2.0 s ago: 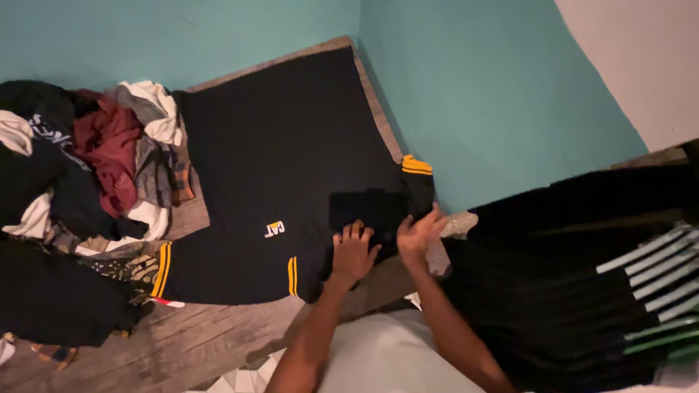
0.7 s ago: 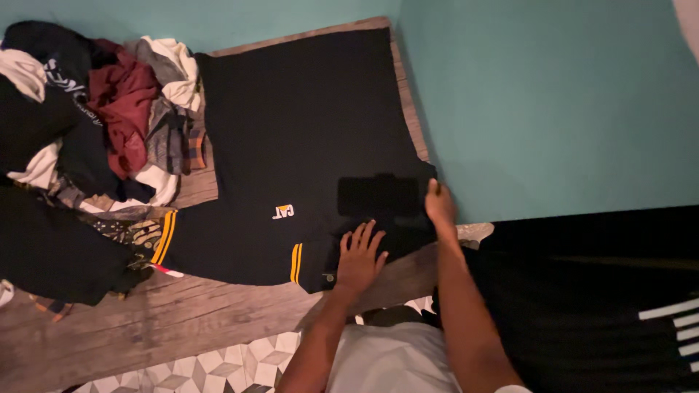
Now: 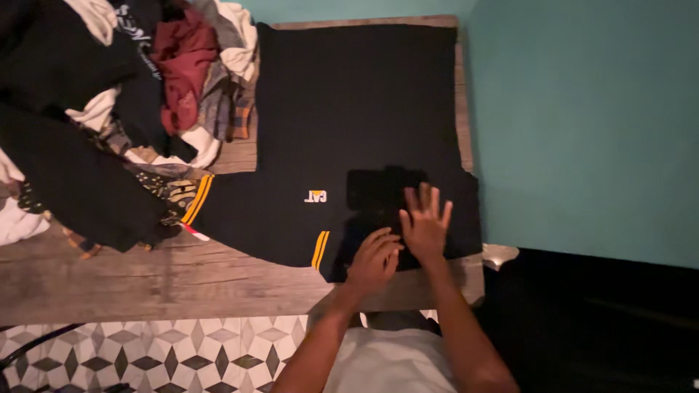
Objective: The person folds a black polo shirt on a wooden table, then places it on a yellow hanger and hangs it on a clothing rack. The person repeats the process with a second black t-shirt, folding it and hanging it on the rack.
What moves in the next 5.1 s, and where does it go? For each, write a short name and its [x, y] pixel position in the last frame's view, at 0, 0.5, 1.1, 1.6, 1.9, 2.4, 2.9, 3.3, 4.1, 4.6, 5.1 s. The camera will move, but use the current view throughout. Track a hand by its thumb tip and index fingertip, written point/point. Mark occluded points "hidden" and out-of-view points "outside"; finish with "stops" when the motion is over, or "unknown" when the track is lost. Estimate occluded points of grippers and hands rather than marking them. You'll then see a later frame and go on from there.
black polo shirt with yellow trim: [356, 151] [352, 154] [419, 160] stops
left hand: [396, 252]/[399, 245] [339, 245]/[333, 242] [336, 261]/[322, 233] [314, 259]/[317, 239] [310, 307]/[320, 293] outside/[374, 388] outside outside outside outside outside
right hand: [404, 209]/[412, 188] [353, 246]/[359, 225] [354, 253]/[359, 228] [366, 269]/[378, 251] [368, 318]/[380, 306] outside outside outside outside outside outside

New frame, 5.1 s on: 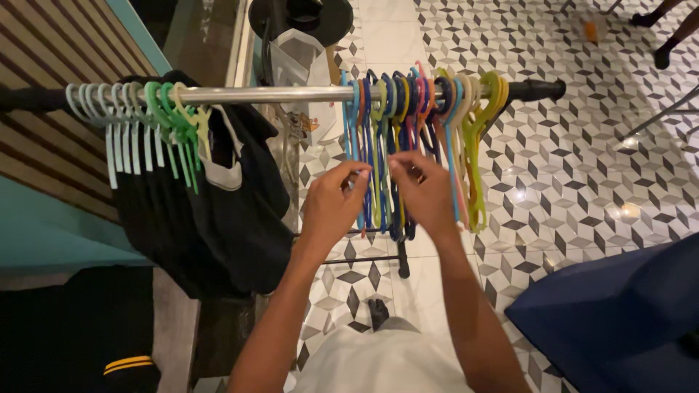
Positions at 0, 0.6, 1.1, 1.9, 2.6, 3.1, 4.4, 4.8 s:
yellow plastic hanger: [380, 147] [380, 147] [380, 147] [375, 148] [391, 158] [502, 223] [419, 230] [301, 253]
left hand: [365, 176]/[366, 169] [364, 171]/[363, 166] [365, 171]/[364, 165] [366, 173]/[366, 169] [359, 154]/[353, 140] [371, 131]/[362, 106] [333, 174]/[331, 155] [218, 253]/[239, 237]
right hand: [391, 163]/[391, 157] [387, 151]/[392, 147] [380, 120]/[389, 127] [377, 112]/[387, 122] [401, 109]/[408, 123] [589, 174]/[588, 187] [494, 209]/[500, 208] [338, 226]/[344, 217]

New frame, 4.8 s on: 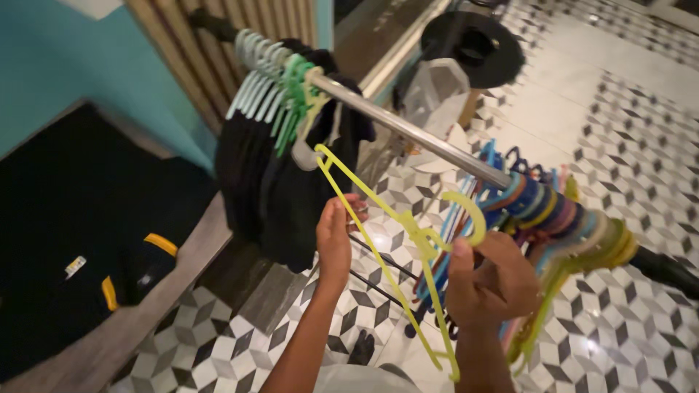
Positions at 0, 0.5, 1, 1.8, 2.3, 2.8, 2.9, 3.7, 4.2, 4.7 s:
black polo shirt with yellow trim: [71, 224] [71, 224] [71, 224] [71, 224] [71, 224] [71, 224] [71, 224] [71, 224] [55, 224] [57, 219]
yellow plastic hanger: [402, 246] [294, 271] [97, 355] [41, 332] [60, 331] [73, 326] [77, 328] [87, 329] [90, 346] [88, 359]
left hand: [337, 204]/[356, 202] [237, 266]/[242, 239] outside [36, 364]/[56, 343] [63, 347]/[71, 339] [73, 336]/[85, 333] [84, 339]/[83, 345] [83, 351]/[32, 311] [90, 381]/[39, 340] [93, 392]/[40, 356]
right hand: [465, 241]/[474, 237] [345, 258]/[334, 237] [176, 363]/[169, 374] [107, 338]/[109, 320] [80, 293]/[91, 292] [128, 305]/[85, 270] [130, 303]/[96, 272] [133, 294]/[86, 277] [145, 273]/[155, 263] [134, 264]/[139, 254]

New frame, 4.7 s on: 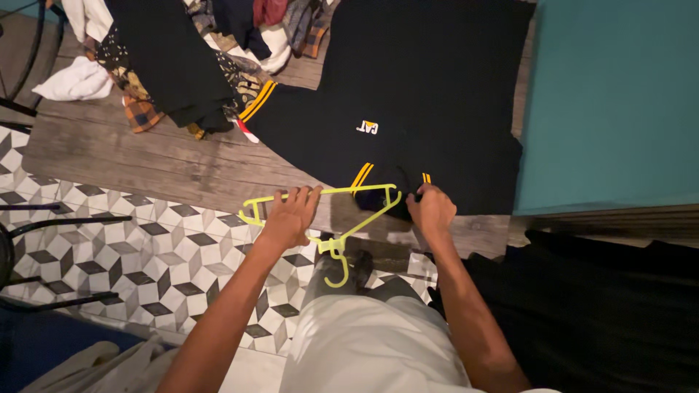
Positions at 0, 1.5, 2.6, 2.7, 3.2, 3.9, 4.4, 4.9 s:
black polo shirt with yellow trim: [415, 98] [403, 92] [402, 93] [402, 92] [401, 92] [401, 91] [402, 95] [404, 100]
yellow plastic hanger: [325, 218] [390, 203] [384, 185] [383, 184] [377, 180] [382, 201] [386, 216] [386, 216]
left hand: [305, 242]/[318, 188] [382, 208]/[393, 161] [340, 156]/[336, 159] [338, 155]/[336, 158] [326, 152]/[326, 155] [369, 178]/[363, 174] [369, 181]/[363, 156] [373, 199]/[364, 166]
right hand: [410, 195]/[420, 193] [385, 210]/[394, 199] [378, 199]/[382, 197] [378, 201]/[381, 197] [386, 200]/[384, 187] [380, 196]/[380, 194] [398, 180]/[401, 168] [426, 181]/[440, 160]

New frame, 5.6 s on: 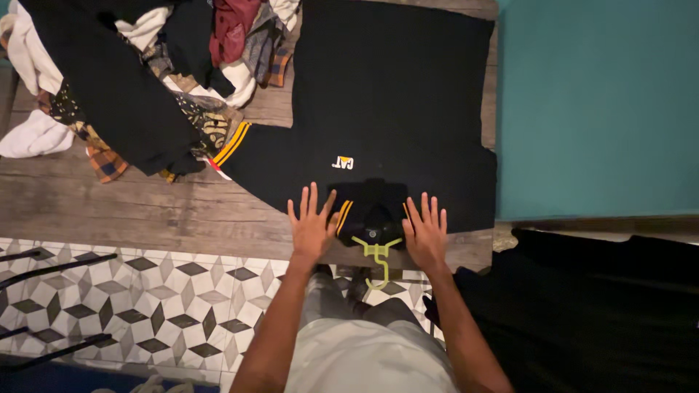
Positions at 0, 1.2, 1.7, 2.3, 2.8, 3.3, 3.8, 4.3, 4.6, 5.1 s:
left hand: [337, 214]/[333, 191] [389, 193]/[377, 185] [377, 180]/[374, 176] [378, 183]/[375, 180] [376, 180]/[378, 182] [377, 185]/[376, 188] [376, 185]/[380, 186] [381, 196]/[377, 193] [384, 203]/[379, 194] [382, 192]/[376, 191]
right hand: [408, 218]/[413, 197] [396, 196]/[396, 189] [387, 186]/[391, 184] [388, 184]/[385, 184] [388, 186]/[383, 185] [385, 182]/[382, 186] [388, 182]/[387, 181] [392, 200]/[392, 196] [390, 201]/[392, 195] [388, 197]/[387, 198]

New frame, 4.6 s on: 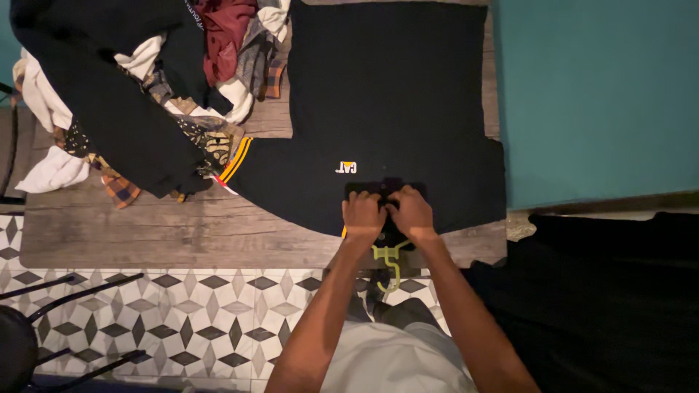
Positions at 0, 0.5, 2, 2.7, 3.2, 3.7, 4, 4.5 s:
black polo shirt with yellow trim: [386, 126] [382, 126] [382, 128] [378, 133] [378, 133] [370, 139] [365, 133] [351, 110]
yellow plastic hanger: [387, 251] [387, 251] [387, 251] [387, 251] [387, 251] [369, 256] [358, 204] [336, 43]
left hand: [383, 208]/[378, 200] [381, 197]/[375, 197] [376, 200]/[379, 200] [324, 232]/[313, 214] [364, 278]/[368, 250] [369, 276]/[360, 256] [359, 227]/[346, 204] [377, 83]/[342, 56]
right hand: [390, 206]/[391, 199] [388, 201]/[387, 202] [386, 201]/[389, 201] [419, 221]/[428, 198] [419, 219]/[426, 199] [422, 245]/[406, 221] [403, 223]/[412, 209] [357, 126]/[370, 124]

